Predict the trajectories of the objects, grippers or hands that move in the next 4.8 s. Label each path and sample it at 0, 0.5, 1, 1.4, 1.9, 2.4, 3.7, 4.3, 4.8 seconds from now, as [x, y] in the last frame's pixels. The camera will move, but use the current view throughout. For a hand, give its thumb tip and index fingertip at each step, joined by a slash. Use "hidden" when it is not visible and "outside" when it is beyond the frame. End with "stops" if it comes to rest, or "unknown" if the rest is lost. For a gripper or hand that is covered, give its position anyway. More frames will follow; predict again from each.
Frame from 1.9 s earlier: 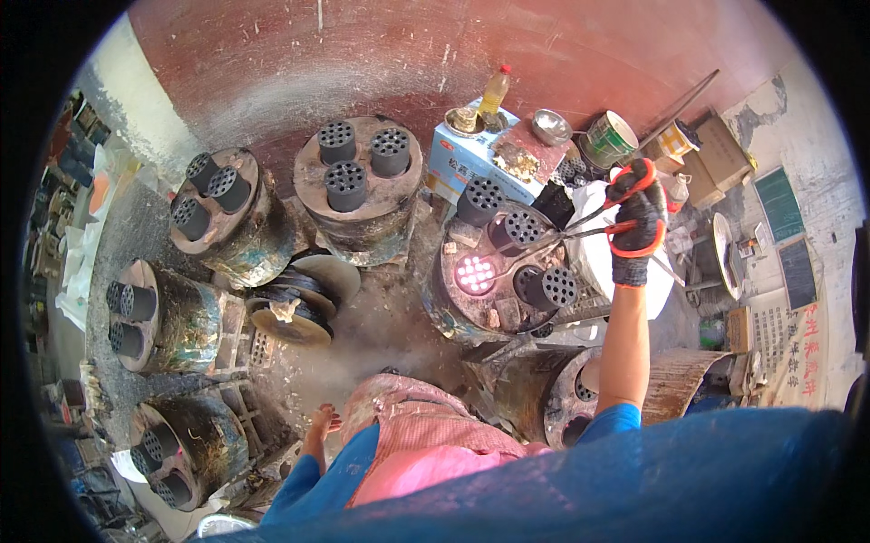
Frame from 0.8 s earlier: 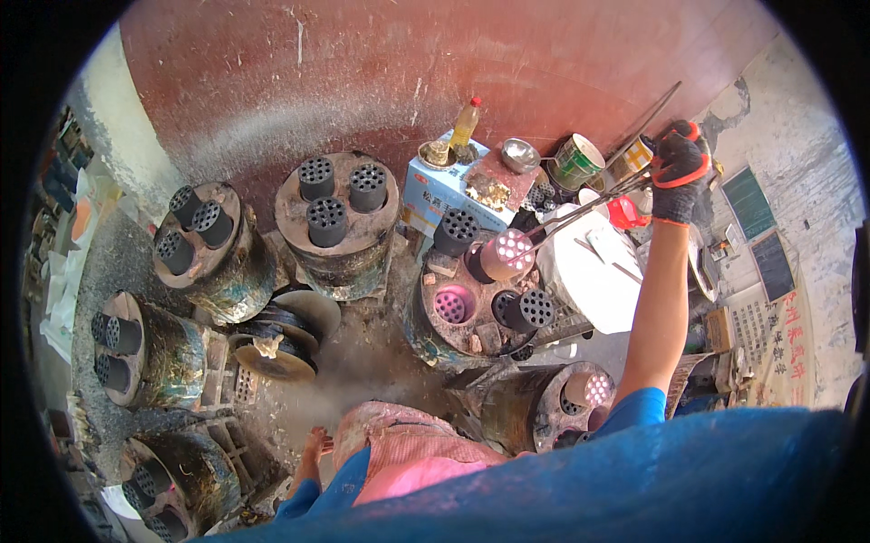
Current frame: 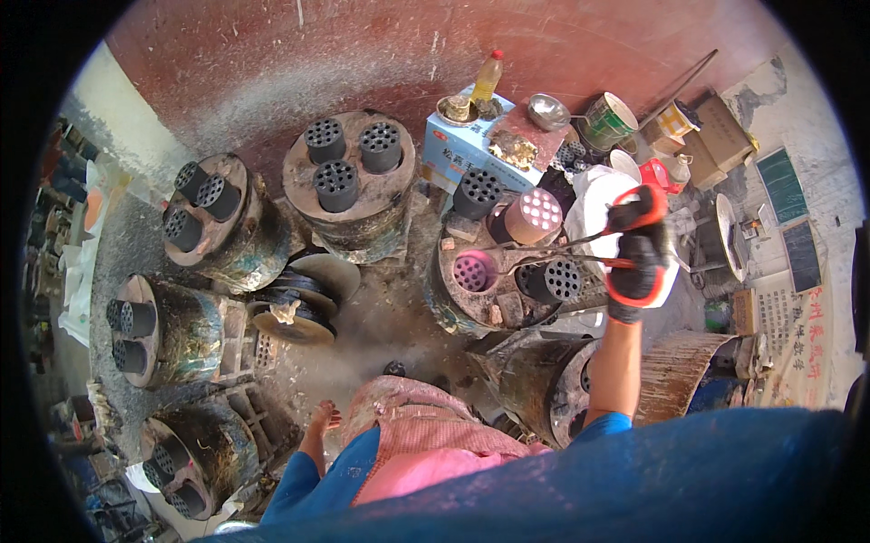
metal tongs with orange handles: [578, 250] [540, 242] [543, 244] [709, 330] [729, 465] [672, 420] [715, 420] [715, 460] [678, 429]
pale burnt honeycomb briquette: [470, 273] [470, 273] [473, 269] [586, 293] [677, 427] [620, 409] hidden hidden hidden
glowing honeycomb briquette: [612, 369] [612, 369] [612, 369] [612, 369] [612, 369] [612, 369] [659, 408] [668, 428] [622, 408]
left hand: [330, 402]/[333, 403] [326, 423]/[330, 425] [326, 415]/[328, 414] [329, 384]/[332, 388] [379, 402]/[379, 400] [358, 426]/[359, 427] [357, 429]/[360, 431] [379, 433]/[378, 435] [364, 454]/[363, 451]
right hand: [636, 238]/[644, 199] [558, 229]/[571, 197] [573, 205]/[588, 187] [810, 365]/[823, 334] [768, 485]/[782, 473] [703, 405]/[707, 403] [759, 410]/[769, 400] [742, 474]/[753, 460] [701, 419]/[709, 410]

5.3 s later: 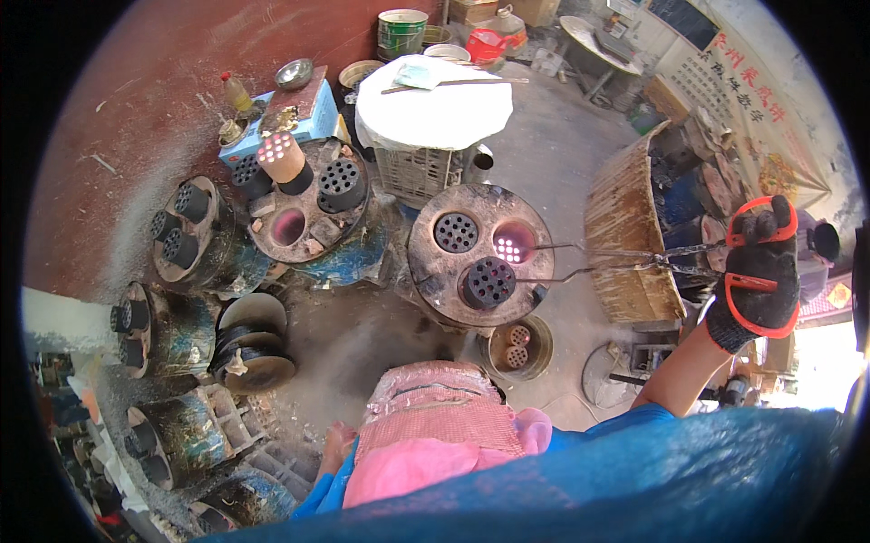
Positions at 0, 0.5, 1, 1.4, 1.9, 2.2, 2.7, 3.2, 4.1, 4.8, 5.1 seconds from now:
metal tongs with orange handles: [652, 259] [607, 302] [550, 254] [622, 221] [602, 206] [585, 205] [567, 276] [534, 271] [609, 265] [533, 275] [569, 277]
black honeycomb briquette: [487, 282] [487, 282] [488, 283] [521, 230] [518, 241] stops
glowing honeycomb briquette: hidden hidden hidden [480, 287] [480, 287] [480, 287] [480, 287] [481, 290] [455, 223] stops
pale burnt honeycomb briquette: hidden hidden hidden hidden hidden hidden hidden hidden [455, 325] [465, 318] [444, 357]
left hand: [339, 423]/[344, 425] [332, 396]/[335, 397] [321, 392]/[324, 391] [325, 425]/[332, 427] [354, 441]/[358, 441] [374, 464]/[378, 465] [350, 442]/[357, 444] [348, 448]/[354, 448] [366, 460]/[371, 459] [354, 453]/[359, 451] [360, 453]/[366, 453]
right hand: [794, 272]/[779, 208] [748, 296]/[745, 279] [634, 155]/[656, 166] [728, 186]/[732, 161] [644, 172]/[650, 154] [625, 160]/[632, 123] [651, 232]/[656, 190] [583, 204]/[595, 177] [703, 241]/[708, 189] [575, 230]/[587, 216] [659, 213]/[668, 191]

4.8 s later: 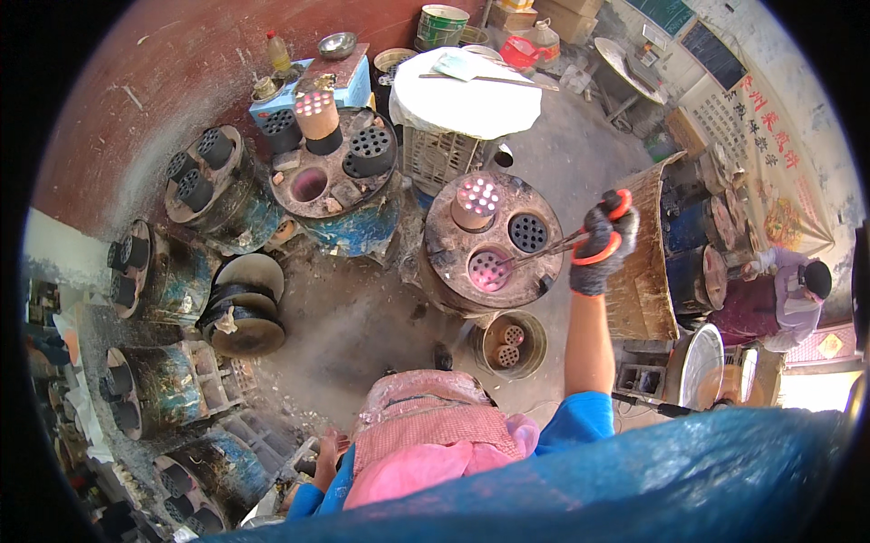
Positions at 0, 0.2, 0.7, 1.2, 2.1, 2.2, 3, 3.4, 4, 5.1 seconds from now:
metal tongs with orange handles: [552, 248] [589, 245] [692, 390] [563, 336] [613, 326] [562, 333] [306, 89] [344, 15] [297, 11] [288, 128]
glowing honeycomb briquette: [317, 113] [317, 113] [317, 113] [317, 113] [317, 113] [317, 113] [317, 113] [317, 113] [290, 104] [268, 169]
pale burnt honeycomb briquette: [488, 271] [479, 283] [573, 352] [523, 341] [516, 338] [516, 338] hidden hidden hidden hidden
left hand: [334, 427]/[338, 427] [340, 429]/[345, 430] [321, 417]/[326, 418] [329, 455]/[332, 459] [355, 454]/[358, 456] [346, 435]/[351, 438] [282, 394]/[285, 394] [278, 363]/[283, 364] [286, 379]/[290, 379] [277, 377]/[280, 378]
right hand: [595, 212]/[608, 200] [675, 194]/[683, 177] [804, 399]/[813, 383] [587, 318]/[595, 318] [619, 321]/[626, 303] [668, 258]/[674, 231] outside outside outside [304, 87]/[314, 73]

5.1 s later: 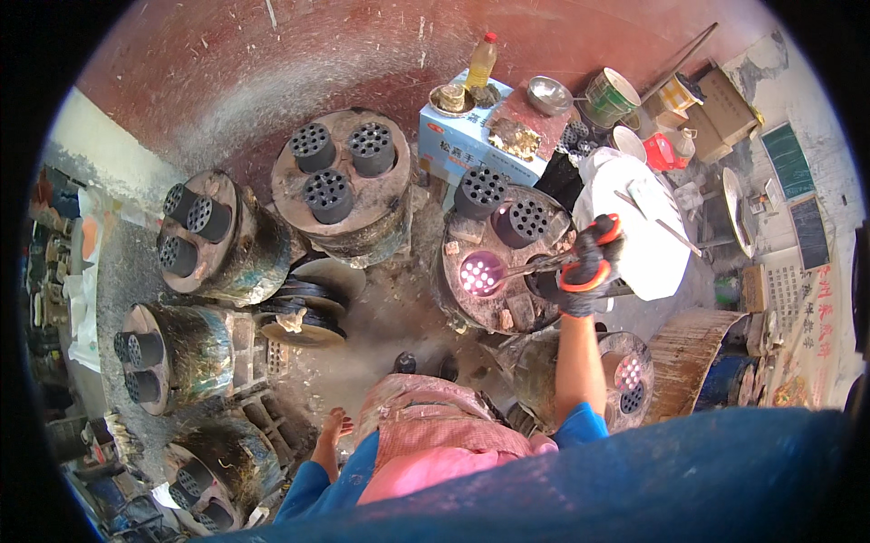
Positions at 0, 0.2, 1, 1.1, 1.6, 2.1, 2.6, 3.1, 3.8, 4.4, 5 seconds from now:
metal tongs with orange handles: [544, 263] [535, 267] [612, 197] [618, 218] [560, 262] [601, 205] [589, 181] [636, 204] [587, 198] [565, 196] [746, 350]
black honeycomb briquette: [522, 223] [522, 223] [522, 225] [520, 234] [482, 273] stops
glowing honeycomb briquette: hidden hidden hidden [501, 229] [501, 229] [501, 229] [515, 225] [523, 235] [491, 266] stops
pale burnt honeycomb briquette: hidden hidden hidden hidden hidden hidden hidden hidden [511, 225] [516, 224] [675, 352]
left hand: [342, 411]/[342, 409] [341, 414]/[342, 412] [343, 401]/[345, 401] [343, 408]/[345, 407] [338, 397]/[340, 396] [344, 404]/[346, 404] [344, 406]/[349, 407] [348, 406]/[352, 406] [342, 405]/[344, 404] [336, 412]/[339, 411] [331, 382]/[336, 385]
right hand: [589, 231]/[605, 218] [585, 238]/[609, 219] [691, 147]/[692, 136] [706, 176]/[712, 165] [625, 221]/[639, 203] [674, 171]/[691, 145] [636, 133]/[643, 110] [721, 155]/[727, 128] [640, 165]/[658, 140] [587, 166]/[599, 144] [822, 383]/[834, 358]

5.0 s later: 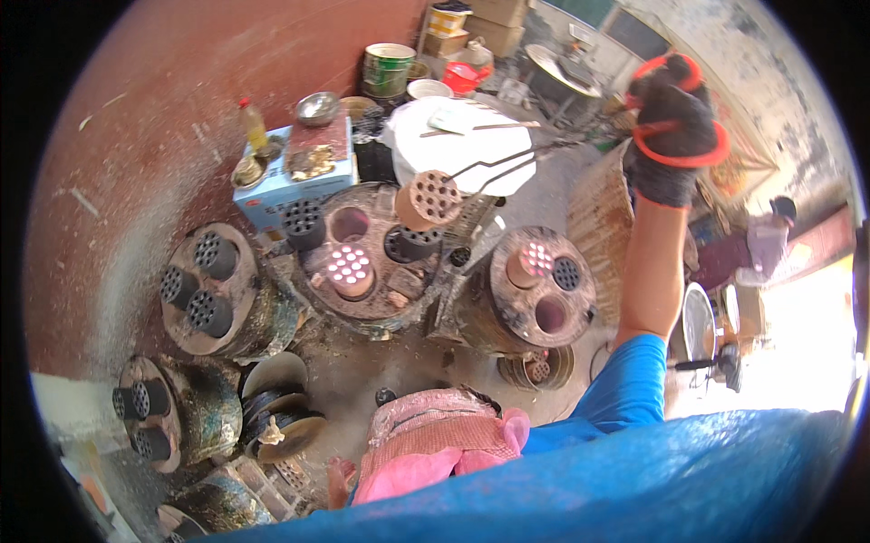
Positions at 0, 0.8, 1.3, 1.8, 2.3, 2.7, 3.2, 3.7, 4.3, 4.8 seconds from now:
metal tongs with orange handles: [564, 144] [639, 303] [607, 306] [642, 247] [412, 192] [384, 212] [676, 298] [663, 300] [648, 291] [508, 163]
glowing honeycomb briquette: [349, 270] [349, 270] [349, 270] [349, 270] [349, 270] [355, 273] [559, 301] [569, 313] [547, 318] [547, 318]
pale burnt honeycomb briquette: [430, 201] [610, 325] [580, 327] hidden hidden hidden hidden hidden hidden hidden
left hand: [337, 457]/[343, 457] [384, 477]/[388, 478] [377, 482]/[381, 483] [388, 455]/[391, 455] [413, 498]/[416, 497] [396, 490]/[398, 488] [377, 462]/[380, 464] [398, 464]/[397, 464] [409, 479]/[414, 480] [370, 468]/[371, 465]
right hand: [673, 94]/[664, 65] [666, 275]/[674, 265] [628, 279]/[641, 259] [728, 230]/[720, 191] [452, 89]/[444, 60] [388, 108]/[380, 84] [750, 287]/[755, 256] [694, 292]/[702, 271] [695, 263]/[696, 235] [591, 92]/[573, 61]

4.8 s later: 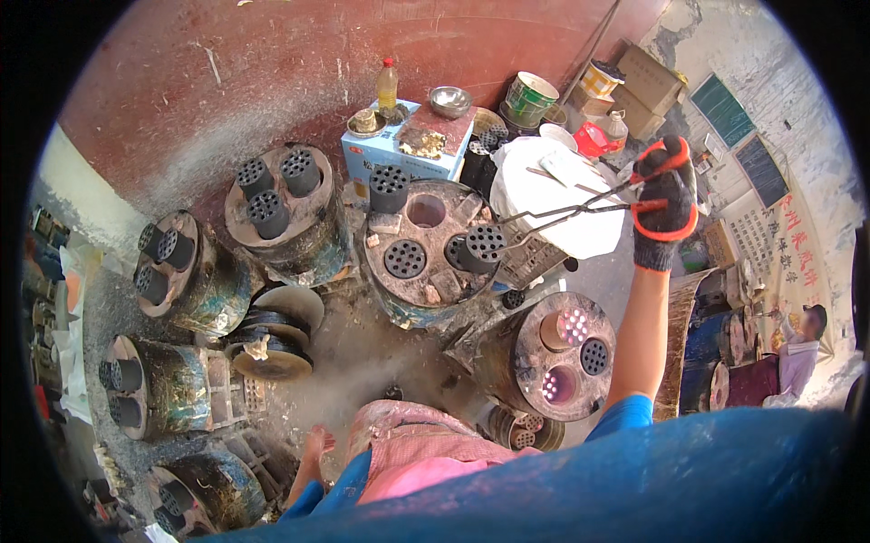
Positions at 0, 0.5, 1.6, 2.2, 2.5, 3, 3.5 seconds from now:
metal tongs with orange handles: [580, 209] [535, 183] [661, 416] [676, 398] [683, 347] [660, 289] [528, 151]
glowing honeycomb briquette: [565, 329] [565, 329] [565, 329] [565, 329] [565, 329] [567, 322] [441, 183]
black honeycomb briquette: [481, 248] [483, 249] [571, 389] [560, 385] stops
left hand: [321, 428]/[324, 427] [321, 436]/[324, 439] [337, 431]/[339, 430] [334, 428]/[336, 430] [341, 428]/[347, 438] [341, 440]/[344, 440] [294, 367]/[298, 374]
right hand: [679, 172]/[675, 139] [575, 121]/[583, 105] [706, 418]/[723, 405] [756, 403]/[765, 373] [765, 344]/[768, 316] [714, 244]/[721, 223] [618, 123]/[629, 100]

